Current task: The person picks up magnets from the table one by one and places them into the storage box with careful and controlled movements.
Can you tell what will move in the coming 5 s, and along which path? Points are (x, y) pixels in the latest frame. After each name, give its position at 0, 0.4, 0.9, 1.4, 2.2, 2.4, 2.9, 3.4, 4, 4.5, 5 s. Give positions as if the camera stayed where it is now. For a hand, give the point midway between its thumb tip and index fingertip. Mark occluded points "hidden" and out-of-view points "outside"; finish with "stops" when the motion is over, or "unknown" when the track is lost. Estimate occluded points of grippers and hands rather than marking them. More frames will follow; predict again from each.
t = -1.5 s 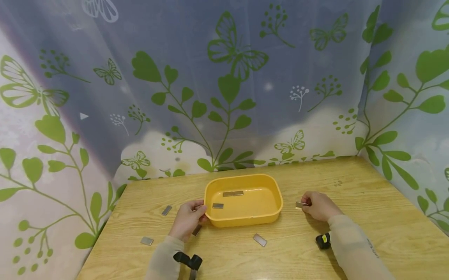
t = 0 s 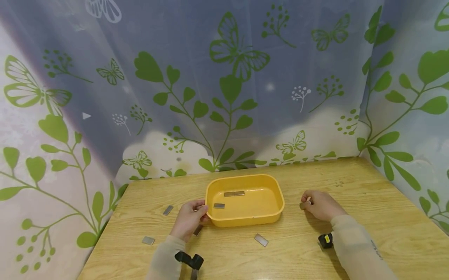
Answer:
small rectangular silver magnet: (304, 205) (306, 205) (308, 206) (308, 206) (302, 194) (298, 194) (292, 191) (284, 188) (270, 184) (265, 184) (261, 186)
right hand: (298, 201) (301, 204) (302, 205) (302, 205) (294, 193) (291, 193) (285, 190) (277, 188) (264, 185) (261, 185) (256, 185)

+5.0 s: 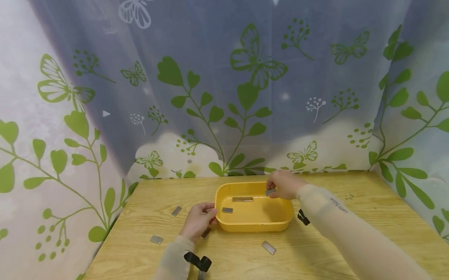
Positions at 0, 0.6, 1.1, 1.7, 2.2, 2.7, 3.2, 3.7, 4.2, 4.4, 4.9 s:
small rectangular silver magnet: (271, 192) (264, 196) (263, 200) hidden hidden hidden (264, 207) (263, 204) (262, 203) (261, 202) (258, 202)
right hand: (266, 191) (262, 194) (262, 198) (262, 201) (262, 201) (263, 201) (264, 202) (266, 201) (265, 200) (264, 200) (261, 199)

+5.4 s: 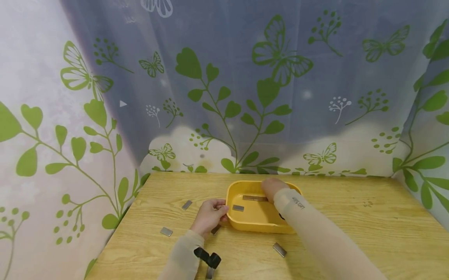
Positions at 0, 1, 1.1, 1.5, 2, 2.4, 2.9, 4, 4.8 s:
right hand: (267, 194) (268, 193) (268, 192) (272, 188) (278, 188) (287, 185) (304, 190) (305, 204) (302, 206)

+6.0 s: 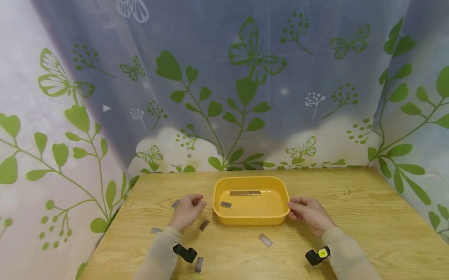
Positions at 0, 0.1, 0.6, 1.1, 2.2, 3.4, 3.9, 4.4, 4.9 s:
small rectangular silver magnet: (175, 205) (175, 205) (175, 205) (175, 205) (178, 203) (180, 202) (186, 200) stops
left hand: (206, 196) (203, 196) (186, 192) (180, 188) (179, 199) (181, 202) (187, 199) stops

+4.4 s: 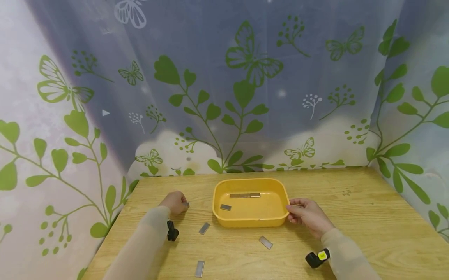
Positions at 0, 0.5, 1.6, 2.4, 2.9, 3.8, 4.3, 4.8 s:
small rectangular silver magnet: (187, 205) (186, 205) (188, 205) (209, 191) (223, 187) (243, 184) (252, 185) (261, 188)
left hand: (189, 203) (189, 202) (190, 203) (211, 192) (224, 187) (243, 185) (251, 185) (259, 189)

